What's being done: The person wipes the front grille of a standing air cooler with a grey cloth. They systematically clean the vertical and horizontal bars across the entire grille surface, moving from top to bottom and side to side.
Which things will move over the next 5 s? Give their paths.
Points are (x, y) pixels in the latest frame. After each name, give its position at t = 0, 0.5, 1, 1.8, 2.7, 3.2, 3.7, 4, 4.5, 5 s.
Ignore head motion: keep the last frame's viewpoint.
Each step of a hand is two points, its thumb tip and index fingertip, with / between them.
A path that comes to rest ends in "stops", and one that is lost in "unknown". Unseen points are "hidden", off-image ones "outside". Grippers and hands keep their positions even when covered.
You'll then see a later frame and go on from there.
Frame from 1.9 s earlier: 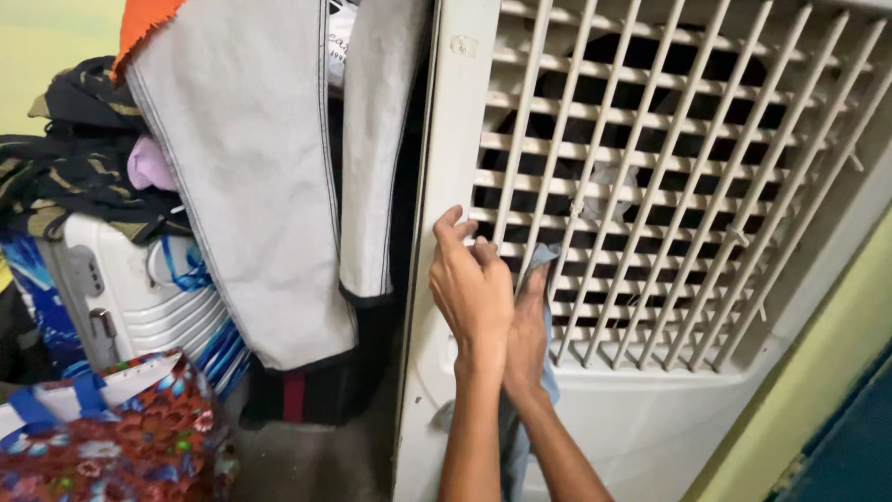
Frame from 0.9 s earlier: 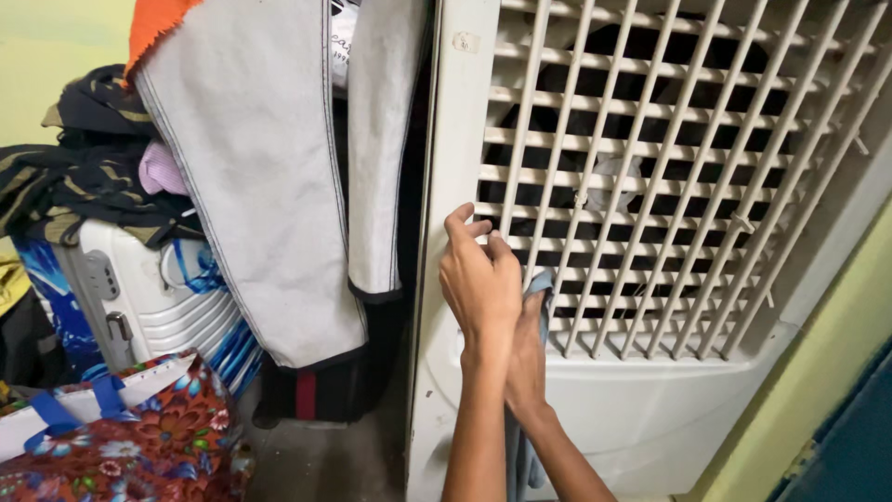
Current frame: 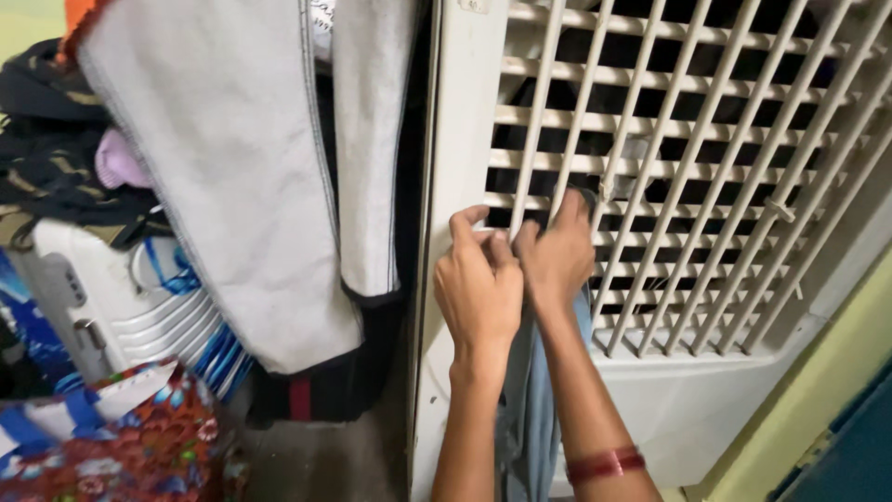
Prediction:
grey-blue cleaning cloth: (530, 383) (537, 396) (510, 459) (567, 430) (577, 402) (528, 432) (530, 419) (525, 420) (556, 424) (574, 376)
left hand: (497, 235)/(482, 212) (520, 243)/(504, 226) (515, 261)/(494, 258) (578, 306)/(569, 312) (514, 315)/(512, 323) (559, 298)/(556, 304) (537, 318)/(529, 319) (554, 286)/(545, 292) (568, 256)/(550, 249) (560, 301)/(564, 312)
right hand: (531, 225)/(565, 195) (521, 240)/(558, 203) (499, 349)/(541, 300) (605, 300)/(586, 291) (688, 278)/(684, 260) (579, 307)/(577, 330) (616, 287)/(617, 291) (566, 324)/(555, 296) (555, 322)/(553, 309) (580, 277)/(585, 257)

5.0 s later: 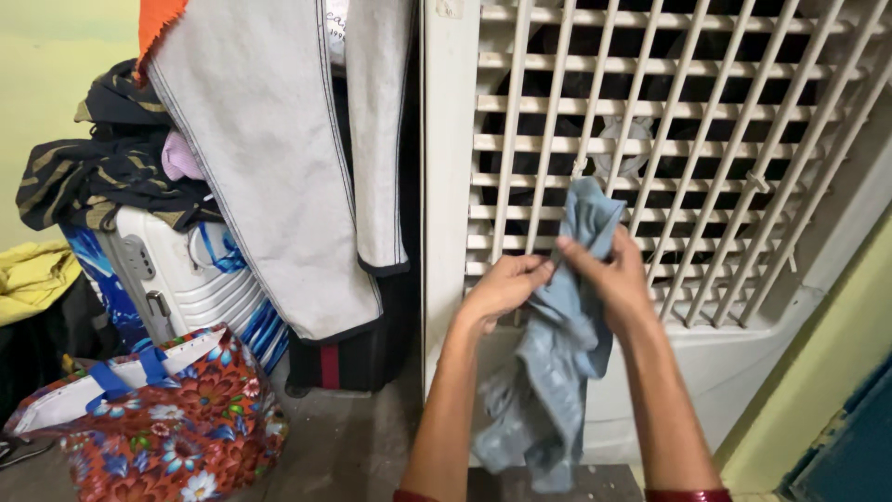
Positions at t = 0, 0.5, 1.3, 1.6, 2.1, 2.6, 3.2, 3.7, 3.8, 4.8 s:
grey-blue cleaning cloth: (560, 335) (518, 289) (515, 334) (549, 184) (520, 328) (544, 186) (553, 177) (529, 261) (518, 309) (505, 260)
left hand: (551, 269)/(557, 280) (485, 227)/(493, 252) (483, 193)/(484, 186) (487, 184)/(475, 150) (492, 189)/(474, 148) (479, 181)/(456, 143) (489, 177)/(461, 144) (472, 179)/(457, 155) (466, 173)/(451, 156) (430, 171)/(424, 154)
right hand: (563, 244)/(571, 228) (503, 191)/(507, 154) (505, 222)/(511, 188) (552, 70)/(547, 25) (497, 229)/(502, 204) (544, 65)/outside (569, 58)/outside (534, 136)/(538, 85) (519, 206)/(520, 161) (493, 163)/(498, 101)

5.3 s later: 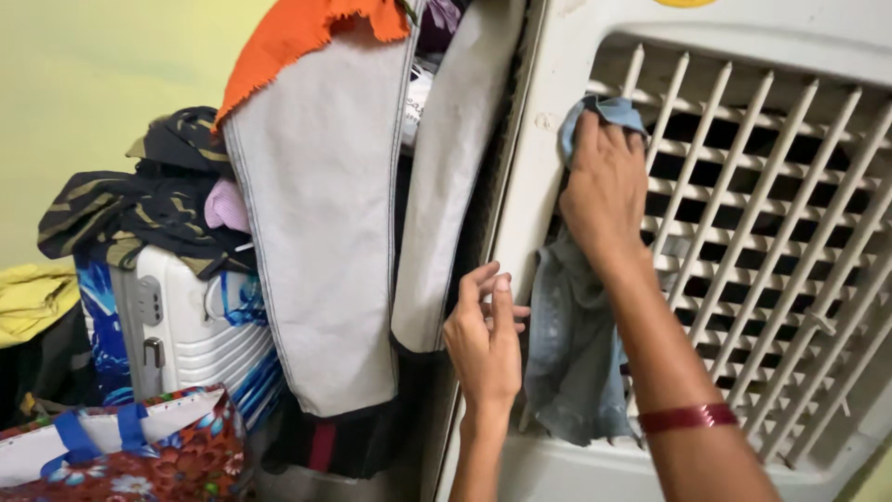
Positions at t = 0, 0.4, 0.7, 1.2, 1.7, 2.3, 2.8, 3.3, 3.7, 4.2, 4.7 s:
grey-blue cleaning cloth: (574, 293) (541, 392) (528, 457) (538, 406) outside (539, 449) (572, 370) (536, 494) (574, 296) (565, 407) (606, 288)
left hand: (504, 278)/(500, 264) (506, 277)/(505, 267) (507, 280)/(510, 278) (504, 285)/(507, 286) (503, 292)/(508, 291) (505, 323)/(513, 262) (508, 312)/(492, 268) (511, 316)/(491, 268) (521, 304)/(493, 253) (542, 308)/(518, 251) (586, 229)/(577, 167)
right hand: (590, 163)/(586, 121) (536, 275)/(548, 231) (518, 360)/(523, 327) (519, 278)/(545, 238) (530, 404)/(534, 375) (532, 352)/(538, 326) (573, 263)/(577, 216) (530, 409)/(527, 377) (588, 194)/(594, 135) (539, 304)/(550, 280) (586, 124)/(599, 81)

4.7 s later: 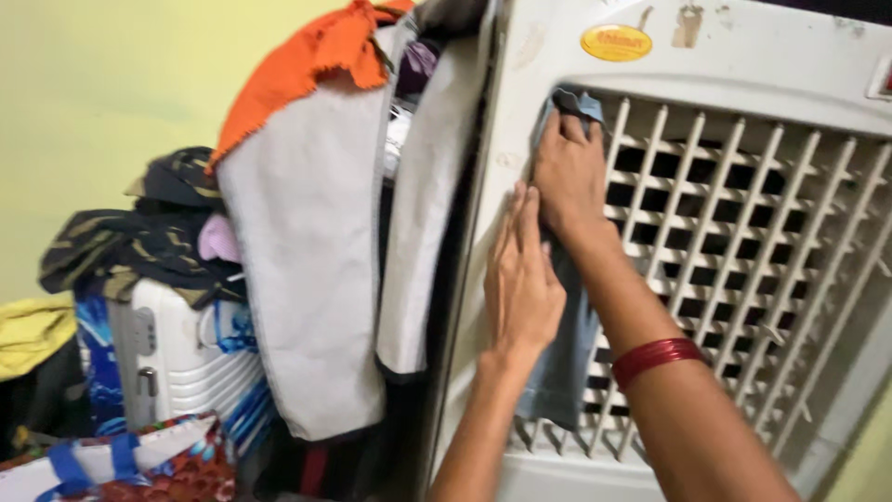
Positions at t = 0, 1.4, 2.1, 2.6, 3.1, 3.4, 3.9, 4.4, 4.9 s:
grey-blue cleaning cloth: (571, 300) (573, 398) (606, 306) (610, 340) (584, 313) (558, 359) (663, 338) (641, 387) (717, 358)
left hand: (541, 243)/(530, 187) (573, 250)/(556, 194) (568, 224)/(566, 178) (560, 227)/(560, 202) (555, 228)/(560, 182) (554, 251)/(556, 186) (598, 223)/(607, 173) (603, 236)/(617, 174) (637, 227)/(661, 170)
right hand: (547, 148)/(556, 110) (554, 290)/(563, 259) (628, 175)/(640, 152) (615, 227)/(616, 191) (584, 167)/(617, 119) (594, 276)/(593, 232) (630, 186)/(634, 145) (675, 340)/(628, 282) (703, 222)/(696, 188)

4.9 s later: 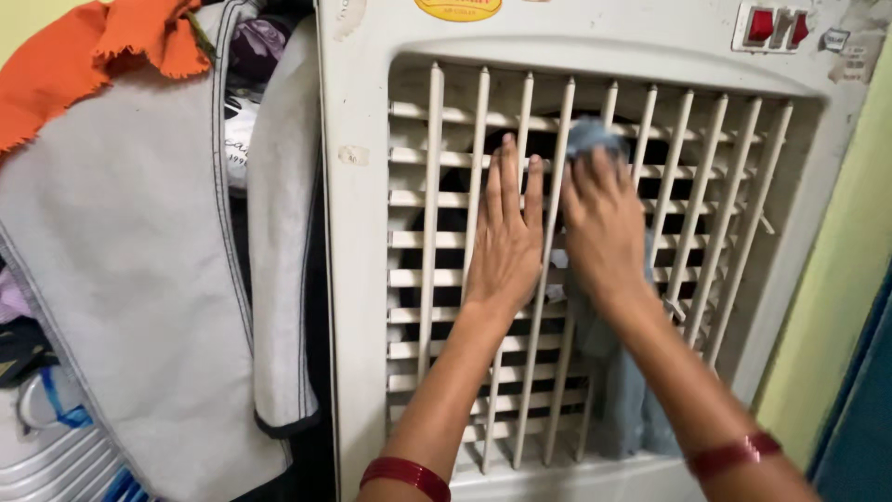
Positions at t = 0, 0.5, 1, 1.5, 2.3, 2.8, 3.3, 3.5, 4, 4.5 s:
grey-blue cleaning cloth: (616, 349) (585, 438) (653, 373) (665, 304) (680, 336) (636, 340) (642, 360) (636, 373) (648, 435) (605, 400)
left hand: (520, 222)/(531, 158) (509, 224)/(540, 170) (557, 219)/(553, 189) (563, 206)/(560, 206) (564, 211)/(562, 213) (562, 208)/(559, 208) (567, 212)/(562, 213) (567, 208)/(561, 210) (552, 216)/(549, 212) (551, 208)/(546, 201)
right hand: (586, 206)/(574, 171) (591, 365)/(570, 328) (629, 249)/(615, 204) (660, 151)/(635, 108) (669, 227)/(637, 175) (657, 232)/(618, 166) (644, 257)/(620, 201) (659, 263)/(611, 202) (619, 278)/(622, 226) (623, 260)/(616, 242)

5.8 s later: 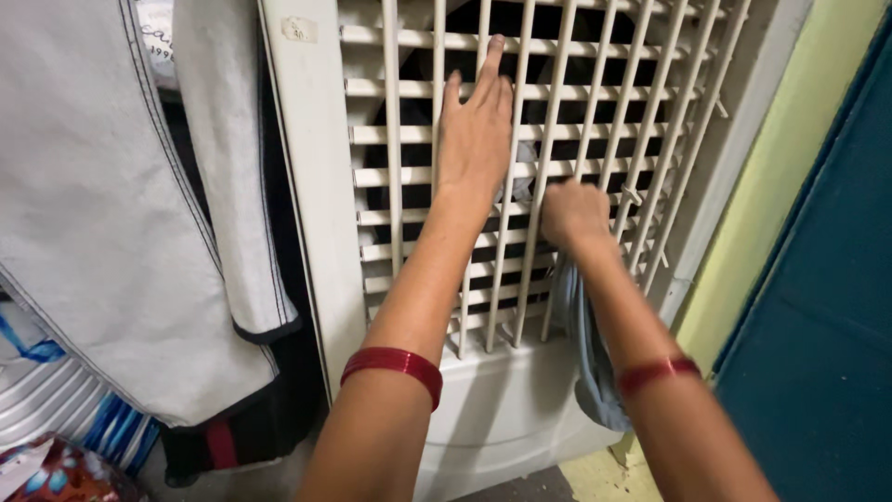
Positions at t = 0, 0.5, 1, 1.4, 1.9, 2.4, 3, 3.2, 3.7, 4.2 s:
grey-blue cleaning cloth: (578, 321) (565, 369) (495, 353) (560, 370) (455, 365) (559, 446) (587, 288) (596, 262) (542, 284) (515, 223)
left hand: (503, 120)/(503, 72) (467, 274)/(465, 215) (445, 305)/(445, 240) (442, 300)/(441, 234) (431, 293)/(437, 231) (438, 286)/(441, 240) (529, 288)/(526, 261) (488, 264)/(484, 211) (435, 253)/(388, 182) (429, 257)/(387, 190)
right hand: (556, 209)/(547, 197) (572, 287)/(528, 243) (516, 224)/(502, 200) (543, 279)/(492, 233) (490, 279)/(476, 222) (527, 377)/(481, 348) (590, 165)/(573, 117) (583, 163)/(562, 124) (592, 135)/(551, 76) (520, 65)/outside

